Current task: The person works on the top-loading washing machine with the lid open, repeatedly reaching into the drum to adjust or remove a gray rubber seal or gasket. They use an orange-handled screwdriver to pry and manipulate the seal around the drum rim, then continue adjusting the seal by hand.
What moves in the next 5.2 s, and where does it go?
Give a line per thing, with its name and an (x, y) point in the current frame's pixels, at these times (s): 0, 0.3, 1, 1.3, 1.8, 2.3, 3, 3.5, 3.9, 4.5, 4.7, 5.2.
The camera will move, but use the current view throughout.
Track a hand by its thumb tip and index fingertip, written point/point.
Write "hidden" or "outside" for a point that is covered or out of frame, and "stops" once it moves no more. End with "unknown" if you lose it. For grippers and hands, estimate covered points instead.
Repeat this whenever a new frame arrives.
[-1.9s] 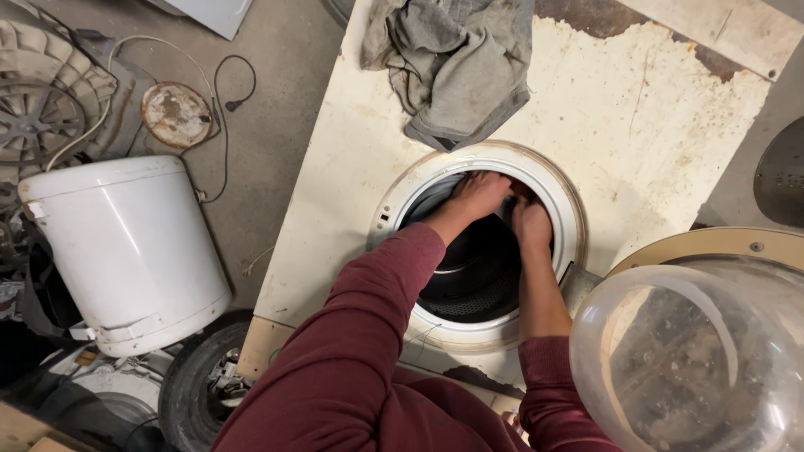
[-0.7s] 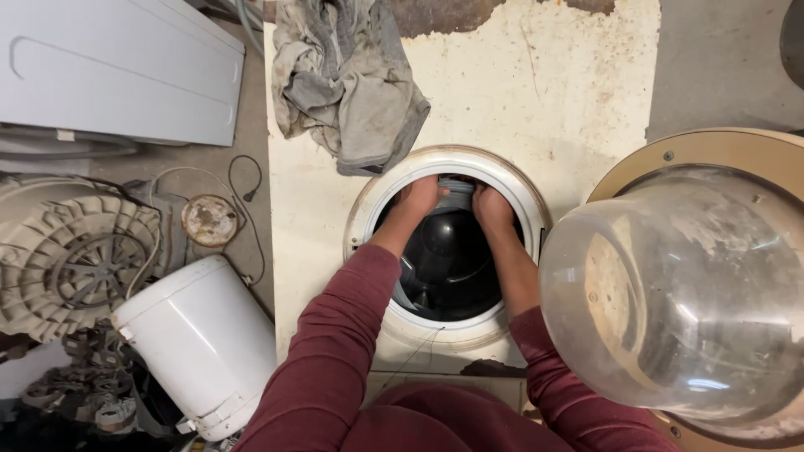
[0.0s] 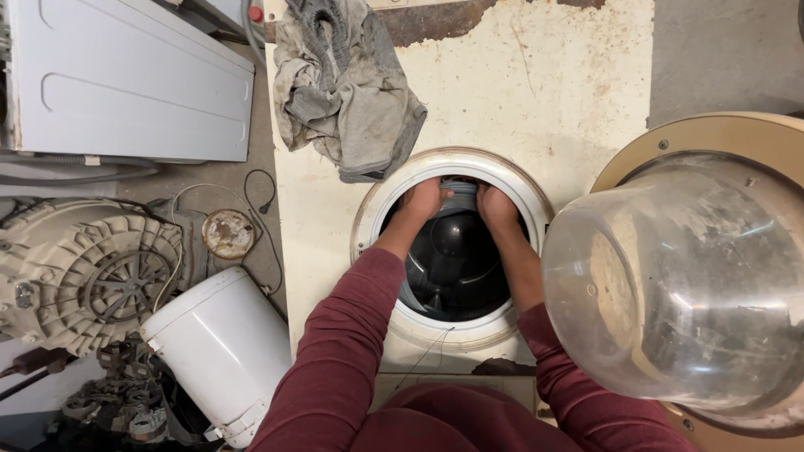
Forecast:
gray rubber door gasket: (460, 196) (407, 210) (408, 225) (404, 223) (410, 223) (401, 218) (409, 216) (405, 217) (405, 223) (408, 221) stops
left hand: (452, 193)/(444, 166) (463, 187)/(464, 171) (471, 186)/(470, 176) (467, 189)/(461, 174) (466, 185)/(462, 174) (463, 184)/(459, 167) (459, 181)/(458, 174) (464, 183)/(459, 176) (462, 188)/(459, 176) (460, 187)/(460, 175) (466, 195)/(462, 180) (464, 188)/(461, 175)
right hand: (479, 174)/(486, 168) (502, 167)/(496, 159) (489, 176)/(487, 168) (489, 191)/(495, 183) (498, 183)/(503, 174) (471, 181)/(480, 171) (492, 181)/(494, 165) (480, 179)/(484, 171) (476, 181)/(482, 177) (489, 186)/(495, 186) (483, 188)/(490, 179) (495, 175)/(497, 174)

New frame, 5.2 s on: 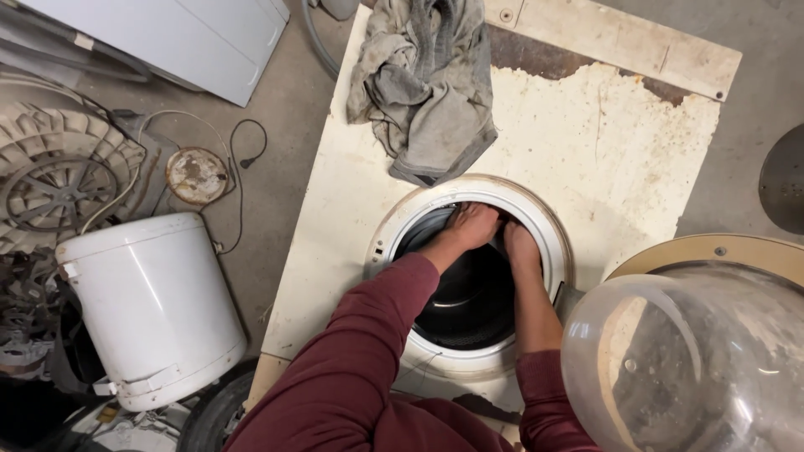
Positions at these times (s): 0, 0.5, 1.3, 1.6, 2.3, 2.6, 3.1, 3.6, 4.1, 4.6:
gray rubber door gasket: (428, 226) (426, 224) (480, 218) (477, 216) (478, 223) (472, 224) (470, 223) (477, 226) stops
left hand: (499, 219)/(498, 206) (501, 213)/(500, 196) (471, 206)/(463, 196) (458, 191)/(457, 198) (457, 203)/(458, 201) (453, 207)/(456, 205) (450, 210)/(455, 205) (459, 208)/(459, 206) stops
right hand: (519, 215)/(520, 214) (510, 212)/(519, 203) (502, 211)/(520, 203) (510, 213)/(516, 207) (515, 217)/(520, 210) (514, 217)/(511, 209) (514, 218)/(511, 211) (522, 218)/(523, 213) (511, 219)/(518, 213) (531, 218)/(533, 210)

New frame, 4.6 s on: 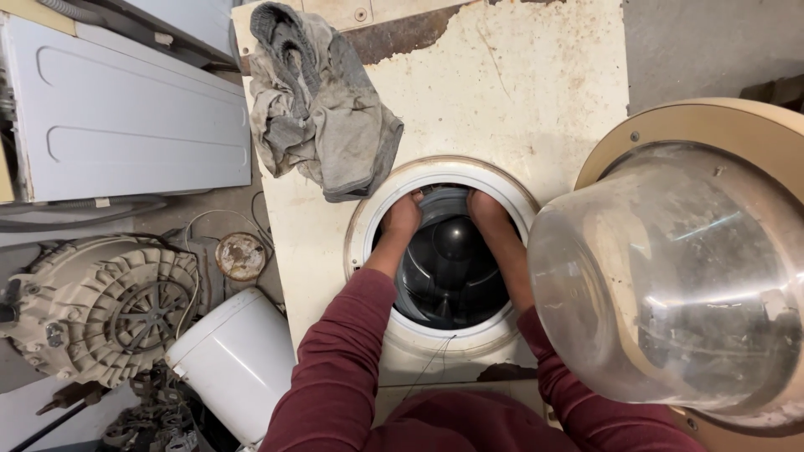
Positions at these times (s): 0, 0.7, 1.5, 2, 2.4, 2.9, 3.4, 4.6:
gray rubber door gasket: (443, 203) (449, 203) (403, 230) (394, 233) (393, 230) (402, 241) stops
left hand: (415, 196)/(415, 193) (439, 196)/(430, 178) (454, 191)/(451, 178) (447, 198)/(448, 184) (449, 196)/(446, 182) (441, 191)/(441, 177) stops
right hand: (481, 174)/(482, 164) (491, 162)/(481, 149) (489, 169)/(480, 159) (450, 193)/(457, 178) (460, 185)/(463, 178) (467, 184)/(470, 179) (455, 186)/(463, 177) (472, 188)/(479, 177)

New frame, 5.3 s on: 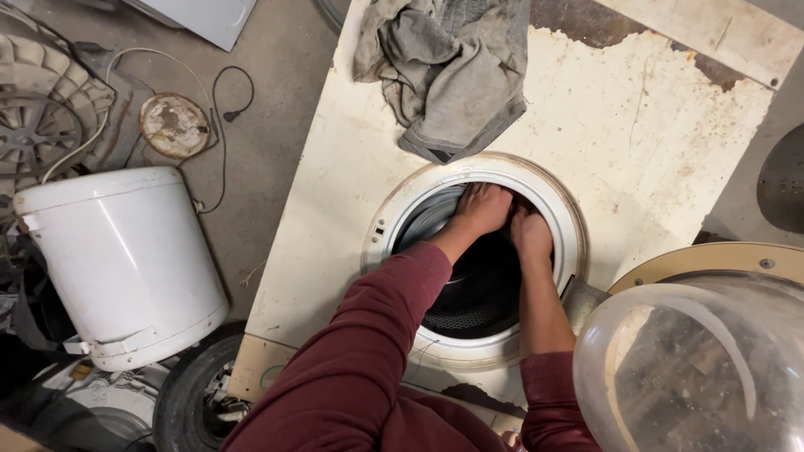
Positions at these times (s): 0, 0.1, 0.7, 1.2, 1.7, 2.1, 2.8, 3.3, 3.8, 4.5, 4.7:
gray rubber door gasket: (430, 213) (430, 214) (431, 213) (431, 216) (429, 213) (430, 215) (436, 210) (436, 209) (436, 208) (470, 218) (464, 207)
left hand: (507, 197)/(510, 181) (505, 199)/(509, 182) (507, 196)/(509, 184) (512, 194)/(513, 181) (508, 200)/(511, 189) (512, 204)/(511, 192) (513, 200)/(515, 187) (515, 196)/(512, 188) (517, 195)/(516, 176) (325, 211)/(307, 184) (324, 206)/(305, 180)
right hand: (521, 200)/(527, 198) (521, 198)/(528, 196) (527, 209)/(534, 211) (526, 198)/(534, 194) (523, 204)/(529, 195) (523, 205)/(528, 202) (528, 198)/(534, 192) (534, 191)/(531, 186) (505, 214)/(533, 200) (426, 231)/(419, 239) (406, 208)/(402, 215)

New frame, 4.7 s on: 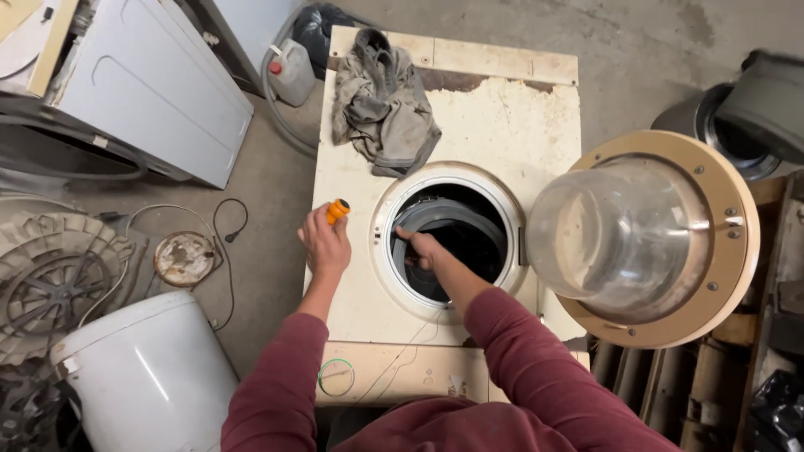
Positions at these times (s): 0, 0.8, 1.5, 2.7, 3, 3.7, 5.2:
orange-handled screwdriver: (335, 212) (344, 208) (340, 198) (342, 272) (345, 278) (341, 304) (341, 304)
left hand: (344, 218)/(328, 204) (352, 215)/(335, 200) (352, 210)/(333, 195) (364, 296)/(334, 272) (369, 301)/(338, 277) (439, 263)/(425, 224) (420, 222)/(420, 220)
right hand: (397, 229)/(396, 238) (404, 246)/(407, 233) (496, 339)/(503, 335) (558, 368)/(560, 366) (556, 357)/(559, 356) (460, 233)/(479, 201) (474, 218)/(472, 216)

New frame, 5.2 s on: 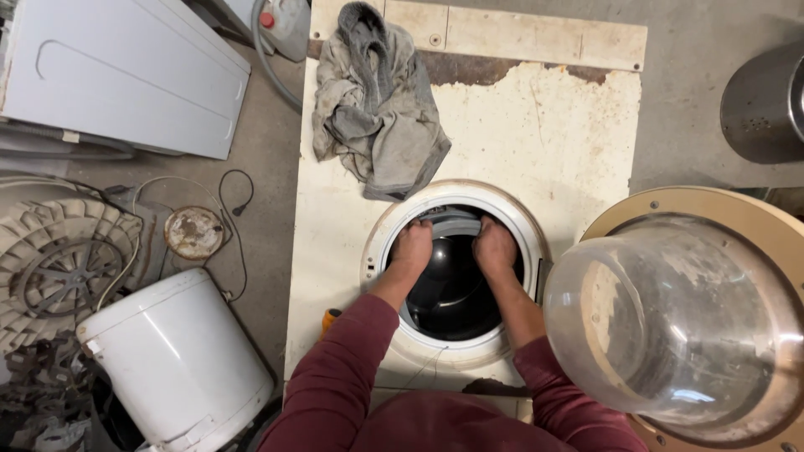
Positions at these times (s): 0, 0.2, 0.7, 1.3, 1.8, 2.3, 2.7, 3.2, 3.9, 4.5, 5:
gray rubber door gasket: (455, 226) (453, 228) (448, 227) (448, 229) (446, 230) (445, 228) (446, 232) (446, 232) (443, 239) (453, 249) (457, 258)
left hand: (422, 229)/(423, 225) (422, 233)/(422, 227) (415, 243)/(405, 224) (413, 248)/(407, 227) (420, 255)/(403, 228) (416, 262)/(398, 252) (415, 262)/(394, 249) (416, 262)/(395, 252) (435, 307)/(436, 298) (423, 344)/(426, 344) (433, 335)/(432, 330)
right hand: (483, 232)/(481, 227) (482, 236)/(482, 229) (482, 238)/(482, 233) (482, 238)/(481, 231) (476, 242)/(481, 228) (478, 243)/(491, 234) (493, 238)/(491, 236) (492, 247)/(492, 241) (485, 253)/(490, 242) (466, 351)/(467, 333) (457, 361)/(459, 342)

